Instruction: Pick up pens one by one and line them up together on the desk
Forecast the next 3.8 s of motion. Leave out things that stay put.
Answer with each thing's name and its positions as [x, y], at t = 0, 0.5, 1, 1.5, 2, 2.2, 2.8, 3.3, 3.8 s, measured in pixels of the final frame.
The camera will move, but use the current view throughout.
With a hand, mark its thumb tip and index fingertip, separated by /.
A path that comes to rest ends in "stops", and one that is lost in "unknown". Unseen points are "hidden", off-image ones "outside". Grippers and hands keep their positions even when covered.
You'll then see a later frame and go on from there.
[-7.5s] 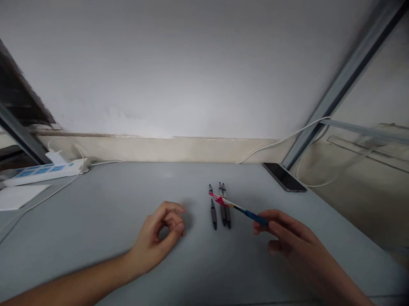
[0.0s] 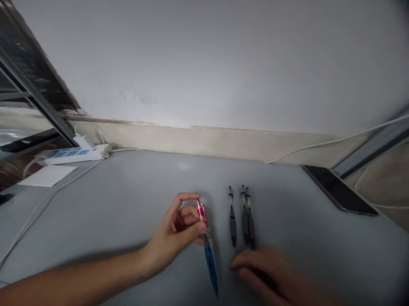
blue pen with red clip: [207, 244] [206, 246] [205, 248] [205, 249] [210, 243] [222, 215] [228, 218] stops
left hand: [208, 221]/[199, 200] [208, 223]/[201, 203] [207, 225]/[201, 202] [207, 223]/[199, 203] [213, 211]/[203, 195] [229, 199]/[218, 180] [229, 213]/[223, 191] [217, 257]/[225, 240] [211, 255]/[222, 251]
right hand: [238, 266]/[229, 274] [241, 267]/[233, 279] [240, 267]/[234, 279] [242, 268]/[234, 284] [248, 271]/[237, 285] [255, 272]/[240, 281] [252, 242]/[239, 235] [251, 240]/[236, 233] [251, 245]/[239, 243]

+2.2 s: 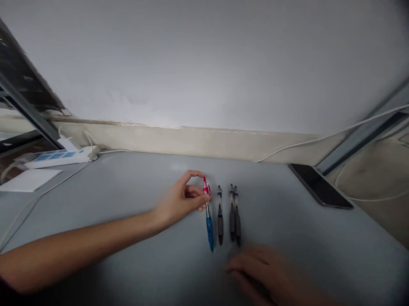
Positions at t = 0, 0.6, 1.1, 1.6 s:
left hand: [215, 198]/[205, 180] [216, 212]/[211, 190] [203, 255]/[211, 238] [197, 253]/[208, 249]
right hand: [239, 268]/[224, 277] [238, 239]/[225, 233] [236, 237]/[224, 231] [234, 242]/[226, 240]

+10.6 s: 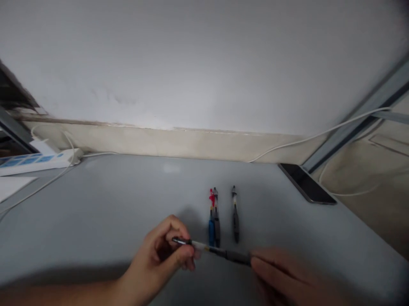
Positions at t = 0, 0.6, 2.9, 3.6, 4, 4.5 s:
black gel pen: [214, 250] [196, 246] [195, 244] [195, 251] [198, 234] [206, 219]
left hand: [195, 244]/[189, 243] [201, 228]/[196, 195] [201, 223]/[192, 196] [201, 223]/[193, 203] [207, 213]/[196, 189] [206, 216]/[203, 193]
right hand: [241, 253]/[261, 300] [229, 255]/[221, 267] [228, 255]/[225, 270] [232, 254]/[225, 273] [235, 259]/[229, 274] [244, 250]/[237, 259]

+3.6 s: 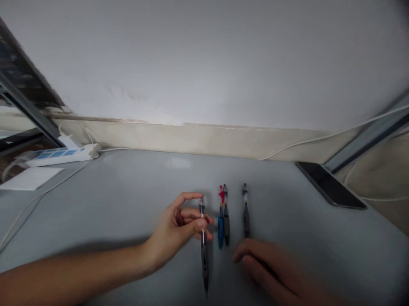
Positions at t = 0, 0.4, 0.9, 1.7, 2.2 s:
black gel pen: [204, 246] [207, 229] [216, 216] stops
black gel pen: [246, 212] [246, 212] [246, 212] [250, 216] [252, 262]
left hand: [211, 219]/[203, 199] [216, 209]/[206, 185] [216, 212]/[213, 189] [201, 268]/[210, 268] [205, 256]/[207, 255]
right hand: [242, 252]/[235, 270] [246, 257]/[238, 272] [256, 250]/[248, 258] [269, 249]/[247, 247] [277, 245]/[292, 259]

